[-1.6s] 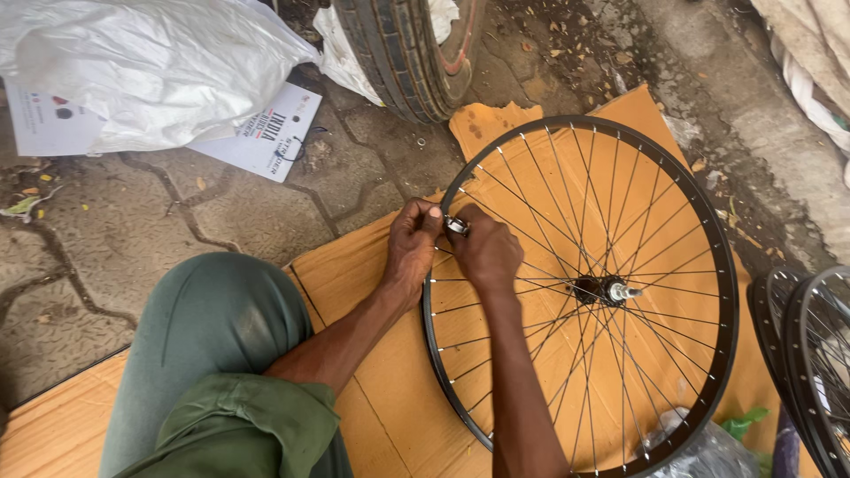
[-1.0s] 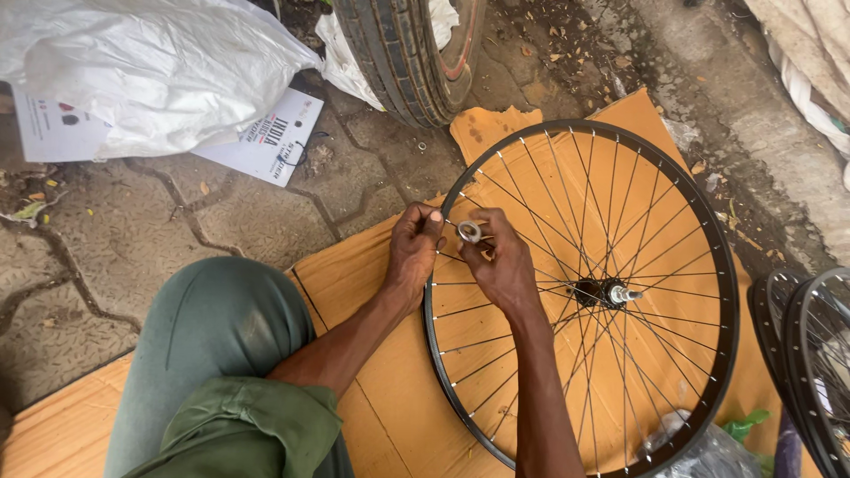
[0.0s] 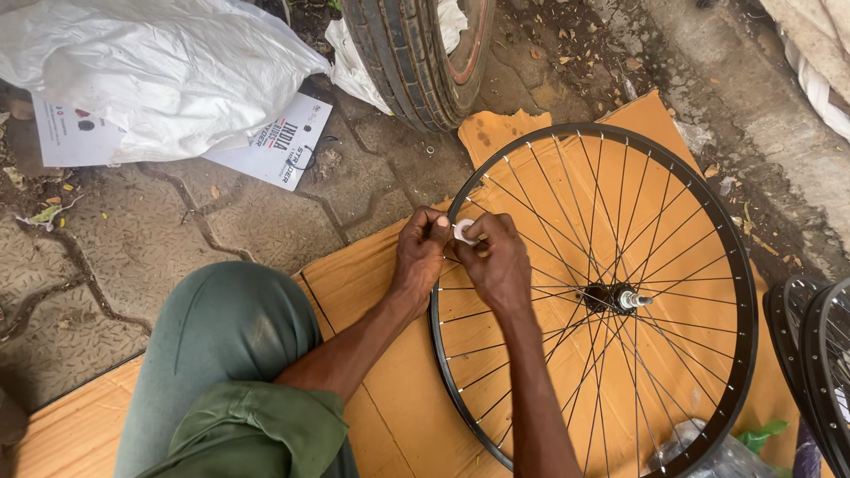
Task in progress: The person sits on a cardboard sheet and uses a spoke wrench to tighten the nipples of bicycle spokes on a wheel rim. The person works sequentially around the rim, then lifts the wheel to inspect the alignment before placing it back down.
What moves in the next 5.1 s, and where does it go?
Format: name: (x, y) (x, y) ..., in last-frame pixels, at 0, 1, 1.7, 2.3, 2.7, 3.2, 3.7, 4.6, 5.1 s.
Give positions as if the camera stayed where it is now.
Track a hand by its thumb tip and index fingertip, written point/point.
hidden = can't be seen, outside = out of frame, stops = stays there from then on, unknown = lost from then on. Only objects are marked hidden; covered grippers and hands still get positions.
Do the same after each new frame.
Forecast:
round silver spoke wrench: (466, 231) (480, 207) (480, 208) (507, 215) (460, 249) (476, 213) stops
left hand: (446, 216)/(450, 228) (448, 217)/(455, 228) (448, 216)/(454, 227) (450, 214)/(457, 221) (453, 207)/(463, 209) (456, 211)/(466, 204) (456, 212)/(467, 202) (450, 216)/(462, 204) (453, 215)/(461, 207)
right hand: (456, 245)/(473, 241) (462, 220)/(473, 218) (486, 198)/(487, 213) (494, 225)/(512, 209) (458, 261)/(453, 237) (468, 219)/(481, 195) (468, 232)/(478, 224) (464, 231)/(477, 230) (463, 228)/(473, 224)

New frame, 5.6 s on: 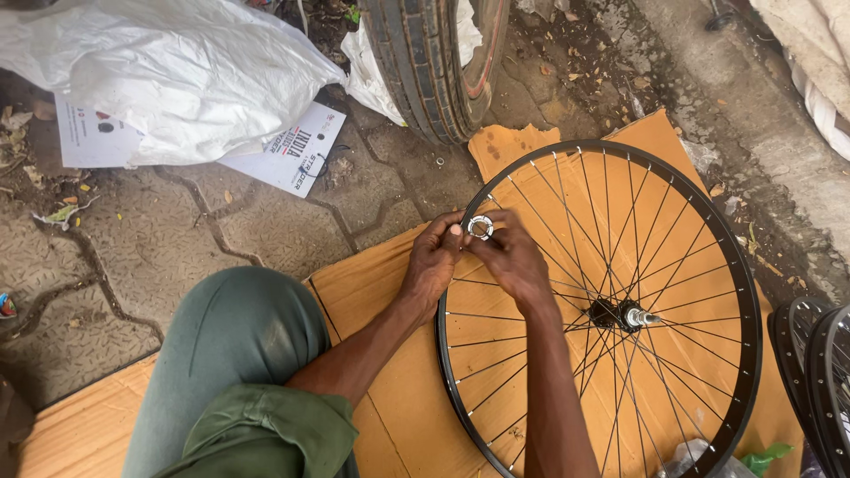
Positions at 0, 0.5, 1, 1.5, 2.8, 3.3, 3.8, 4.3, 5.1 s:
round silver spoke wrench: (479, 227) (481, 227) (480, 228) (495, 244) (486, 257) (484, 257) (469, 251) stops
right hand: (466, 241)/(480, 230) (473, 233)/(485, 230) (468, 243)/(483, 229) (488, 254)/(501, 228) (476, 274)/(489, 239) (484, 278)/(477, 244) (460, 269)/(480, 260) stops

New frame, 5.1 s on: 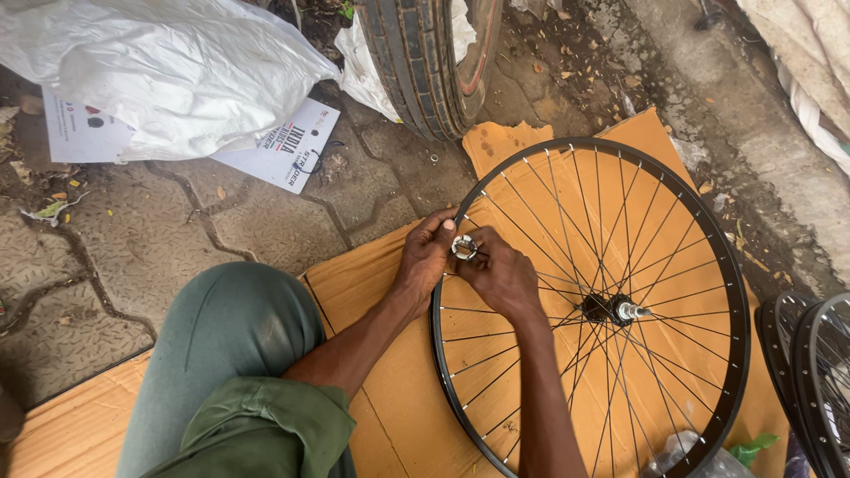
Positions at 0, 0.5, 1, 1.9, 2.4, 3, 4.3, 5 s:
round silver spoke wrench: (464, 247) (464, 248) (464, 249) (463, 249) (498, 219) (477, 226) stops
right hand: (452, 267)/(471, 251) (452, 271)/(469, 252) (460, 259)/(468, 243) (452, 246)/(459, 253) (489, 231)/(510, 208) (481, 238)/(488, 232) (473, 242)/(483, 234) (468, 227)/(474, 223)

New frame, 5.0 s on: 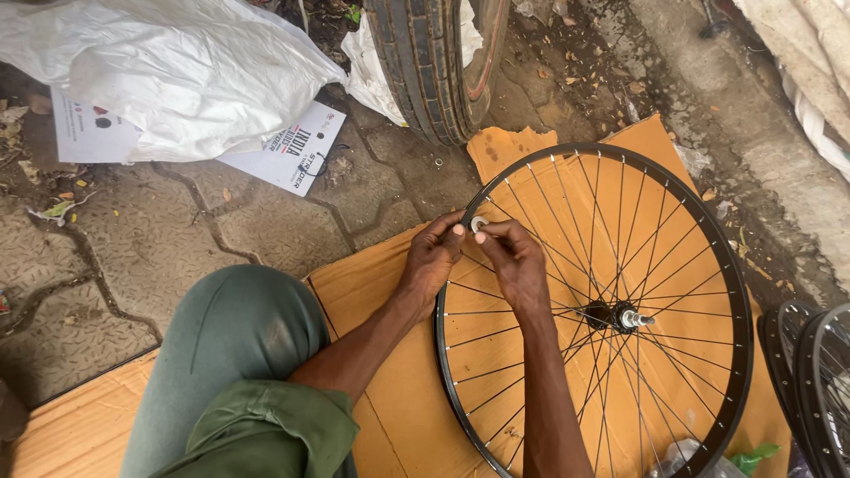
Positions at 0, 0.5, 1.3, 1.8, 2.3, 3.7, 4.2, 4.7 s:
round silver spoke wrench: (479, 227) (479, 226) (473, 226) (475, 229) (500, 242) (468, 256) stops
right hand: (472, 232)/(477, 227) (474, 233)/(484, 233) (469, 241)/(485, 243) (479, 219)/(483, 233) (488, 251)/(512, 229) (463, 263)/(472, 256) stops

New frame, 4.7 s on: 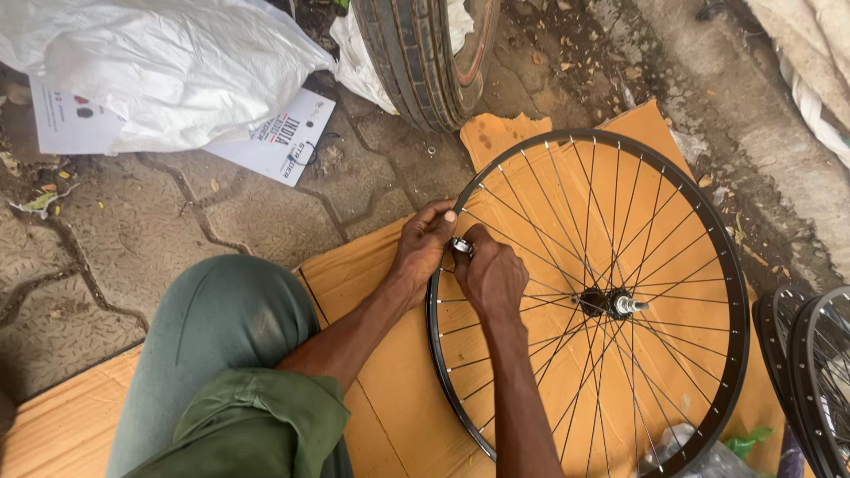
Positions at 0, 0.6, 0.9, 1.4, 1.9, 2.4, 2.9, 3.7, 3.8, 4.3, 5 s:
round silver spoke wrench: (461, 246) (455, 245) (462, 245) (461, 246) (462, 242) (469, 276) (460, 244) (473, 221) stops
right hand: (461, 251)/(470, 246) (458, 258)/(463, 257) (472, 232)/(474, 250) (456, 259)/(468, 252) (446, 255)/(463, 256) (462, 289)/(464, 267) (455, 251)/(464, 243) (467, 225)/(468, 214) (464, 232)/(484, 218) (464, 240)/(478, 238) (465, 228)/(483, 215)

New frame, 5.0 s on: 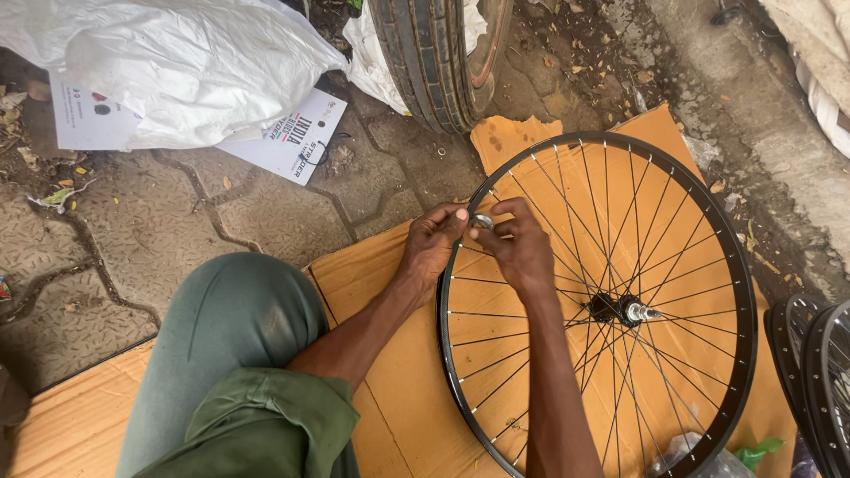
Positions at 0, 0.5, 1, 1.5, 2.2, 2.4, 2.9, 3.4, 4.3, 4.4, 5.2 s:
round silver spoke wrench: (482, 223) (482, 223) (481, 225) (470, 218) (474, 221) (473, 221) (494, 231) (468, 247) stops
right hand: (474, 230)/(492, 217) (474, 238)/(488, 229) (467, 237)/(491, 229) (470, 215)/(483, 223) (457, 225)/(461, 214) (459, 229)/(488, 221) (490, 223)/(506, 227) (462, 256)/(476, 244) (462, 258)/(472, 247) (454, 262)/(467, 248) (457, 269)/(475, 248)

